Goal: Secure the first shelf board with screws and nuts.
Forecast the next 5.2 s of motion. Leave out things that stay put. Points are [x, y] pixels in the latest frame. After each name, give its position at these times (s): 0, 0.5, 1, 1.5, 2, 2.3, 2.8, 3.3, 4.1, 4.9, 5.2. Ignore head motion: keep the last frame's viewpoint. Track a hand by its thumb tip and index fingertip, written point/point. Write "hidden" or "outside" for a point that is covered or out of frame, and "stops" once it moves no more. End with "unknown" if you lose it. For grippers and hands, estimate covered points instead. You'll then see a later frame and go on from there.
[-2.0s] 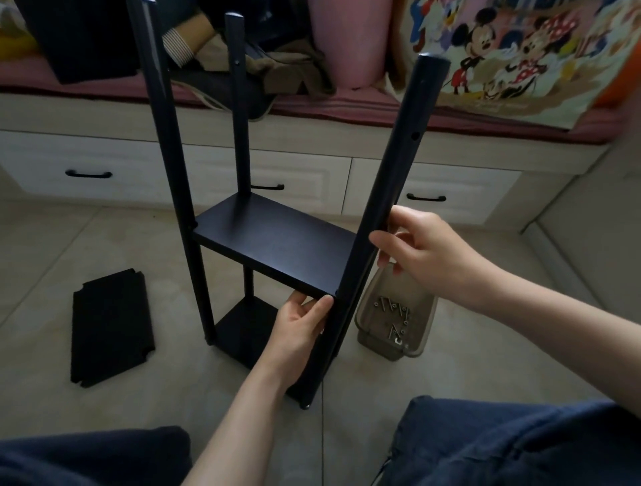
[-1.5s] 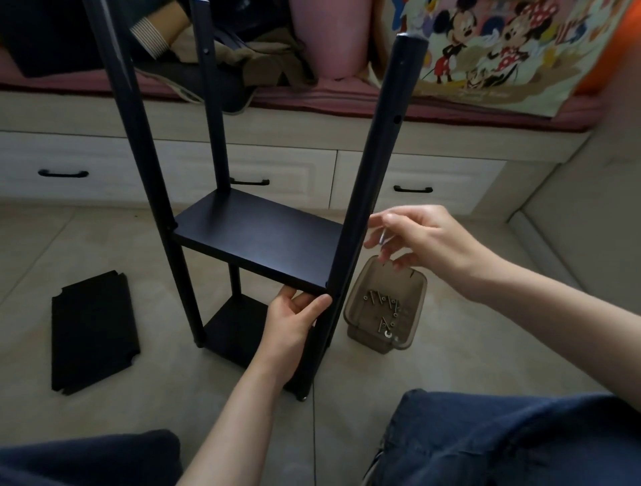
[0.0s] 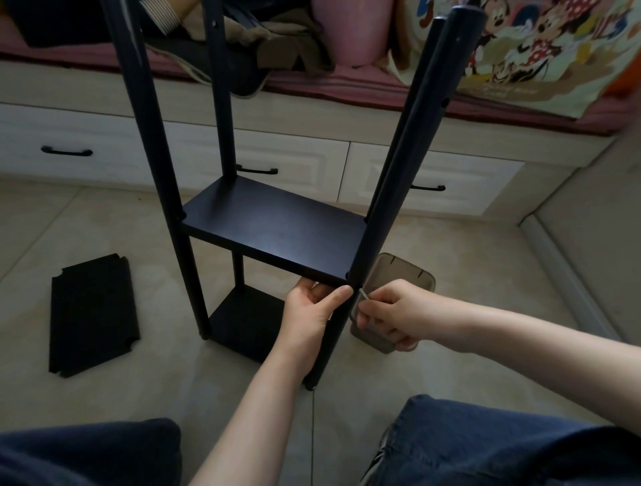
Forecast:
black shelf rack with four poles: [275, 230] [273, 230] [272, 234] [272, 234] [273, 228] [272, 229] [273, 230] [272, 232] [263, 242] [267, 238] [273, 238]
left hand: [350, 290]/[343, 279] [350, 289]/[347, 280] [350, 289]/[354, 283] [350, 293]/[356, 282] [348, 284]/[352, 276] [347, 284]/[354, 277] [348, 286]/[354, 279] [345, 286]/[351, 278] [341, 304]/[335, 284] [355, 307]/[349, 268] [355, 307]/[357, 263]
right hand: [356, 301]/[361, 329] [353, 295]/[349, 318] [350, 304]/[361, 325] [356, 299]/[367, 322] [351, 291]/[363, 302] [349, 294]/[362, 302] [361, 294]/[360, 303] [360, 293]/[359, 304] [351, 301]/[343, 257] [357, 292]/[350, 257] [346, 260]/[337, 266]

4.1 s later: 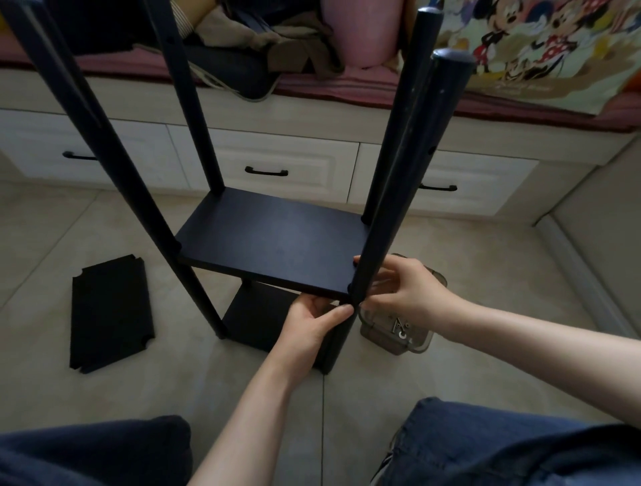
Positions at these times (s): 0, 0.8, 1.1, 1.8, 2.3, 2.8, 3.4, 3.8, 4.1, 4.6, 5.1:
black shelf rack with four poles: [274, 243] [279, 239] [284, 239] [296, 234] [304, 232] [310, 234] [305, 231] [292, 234] [280, 232] [253, 220] [203, 179]
silver hex key: hidden hidden hidden hidden hidden hidden hidden [385, 294] [362, 282] [341, 274] [290, 225]
left hand: [351, 304]/[345, 285] [366, 308]/[359, 269] [365, 308]/[367, 264] [360, 299]/[352, 258] [360, 297]/[350, 257] [359, 298]/[349, 258] [362, 299]/[354, 254] [367, 300]/[360, 250] [362, 299]/[362, 263] [343, 274]/[338, 245] [268, 217]/[268, 183]
right hand: [361, 302]/[353, 258] [367, 293]/[361, 258] [357, 261]/[348, 267] [365, 269]/[352, 274] [395, 316]/[392, 318] [377, 321]/[374, 311] [396, 318]/[395, 324] [383, 292]/[385, 305] [359, 286]/[348, 291] [328, 280]/[318, 279] [290, 231]/[281, 241]

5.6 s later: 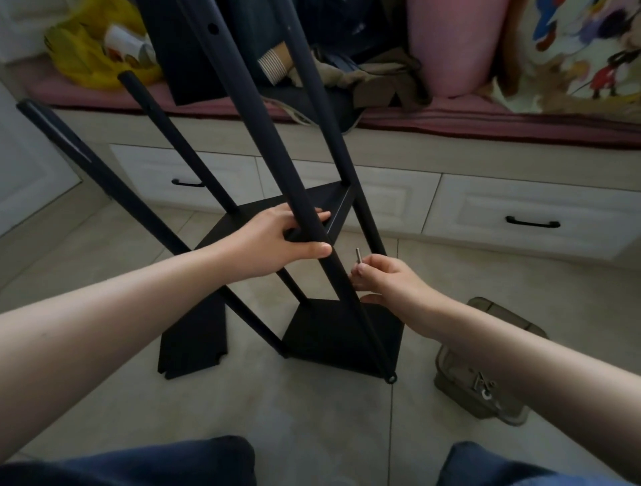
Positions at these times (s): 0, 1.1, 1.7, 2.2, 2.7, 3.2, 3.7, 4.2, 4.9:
black shelf rack with four poles: [275, 215] [329, 220] [339, 220] [343, 221] [347, 224] [319, 222] [261, 240] [216, 267] [210, 295]
silver hex key: [359, 259] [492, 363] [449, 414] [439, 402] [439, 402] [439, 402] [439, 402] hidden hidden
small metal nut: [483, 352] [483, 352] [483, 352] [483, 352] [471, 362] [460, 372] [441, 321] [261, 230] [206, 271]
left hand: [330, 248]/[332, 210] [362, 228]/[344, 194] [371, 229]/[356, 195] [375, 230]/[357, 192] [385, 231]/[363, 195] [359, 226]/[344, 195] [302, 221]/[293, 196] [232, 247]/[234, 218] [212, 308]/[212, 294]
right hand: [356, 265]/[348, 273] [493, 371]/[489, 381] [452, 414]/[451, 421] [451, 373]/[449, 375] [443, 374]/[441, 374] [450, 376]/[453, 372] [436, 315]/[430, 328] [280, 228]/[282, 242] [236, 275]/[240, 275]

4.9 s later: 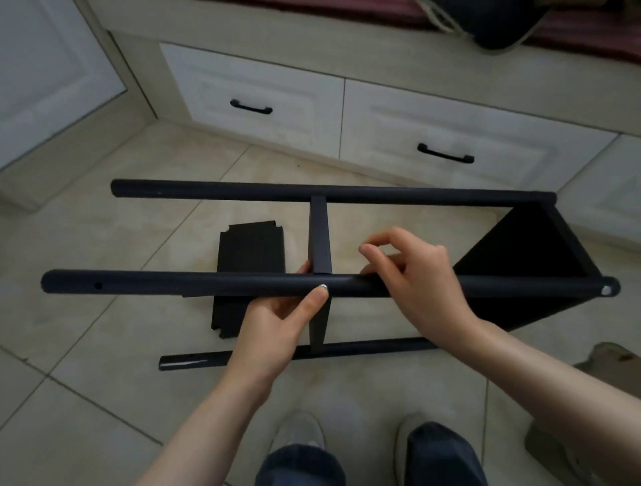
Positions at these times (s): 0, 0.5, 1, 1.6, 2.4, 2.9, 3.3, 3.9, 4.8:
black shelf rack with four poles: [319, 271] [310, 288] [307, 309] [311, 304] stops
small metal nut: [363, 248] [339, 300] [349, 348] [364, 340] [339, 334] hidden hidden hidden hidden
left hand: [326, 293]/[317, 267] [309, 340]/[311, 337] [313, 378]/[298, 412] [315, 377]/[326, 315] [316, 373]/[324, 304] [314, 373]/[321, 306] [314, 374]/[320, 308] stops
right hand: [363, 249]/[361, 246] [352, 294]/[353, 292] [350, 328]/[351, 328] [345, 327]/[345, 337] [322, 332]/[319, 332] [307, 339]/[305, 344] [307, 338]/[300, 349] [310, 345]/[308, 355] [310, 348]/[310, 350]

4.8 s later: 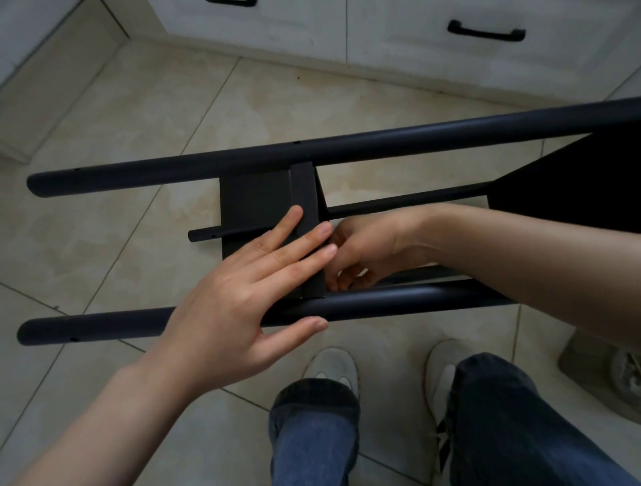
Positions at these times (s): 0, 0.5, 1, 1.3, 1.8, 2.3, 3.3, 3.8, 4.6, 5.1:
left hand: [326, 315]/[329, 243] [327, 325]/[330, 251] [328, 321]/[327, 249] [327, 322]/[329, 251] [328, 325]/[327, 253] [329, 325]/[330, 254] [327, 327]/[329, 254] [328, 326]/[328, 255] [323, 312]/[328, 240] [319, 315]/[316, 264]
right hand: [321, 282]/[321, 285] [319, 290]/[316, 295] [318, 288]/[315, 291] [316, 285]/[313, 293] [315, 281]/[316, 292] [317, 288]/[318, 292] [317, 289]/[324, 298] [319, 290]/[317, 294] [327, 259]/[330, 278] [376, 298]/[352, 274]

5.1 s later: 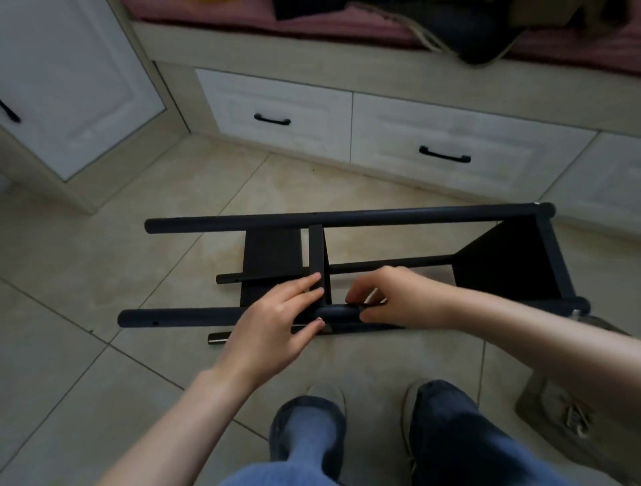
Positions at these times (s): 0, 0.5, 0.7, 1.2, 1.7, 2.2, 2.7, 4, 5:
black shelf rack with four poles: [319, 271] [320, 276] [319, 277] [325, 265] [336, 241] [353, 175] [381, 150] [471, 186] [467, 204]
left hand: [321, 323]/[321, 289] [287, 317]/[289, 320] [283, 304]/[285, 302] [279, 280]/[280, 273] [295, 239]/[295, 234] [328, 126]/[328, 128] [391, 79]/[391, 73] [412, 179]/[415, 141] [399, 265]/[366, 290]
right hand: [359, 315]/[344, 300] [364, 315]/[348, 299] [379, 312]/[361, 300] [401, 278]/[376, 267] [424, 260]/[394, 232] [442, 217]/[428, 194] [435, 264]/[436, 237] [543, 212]/[574, 175] [541, 244]/[565, 198]

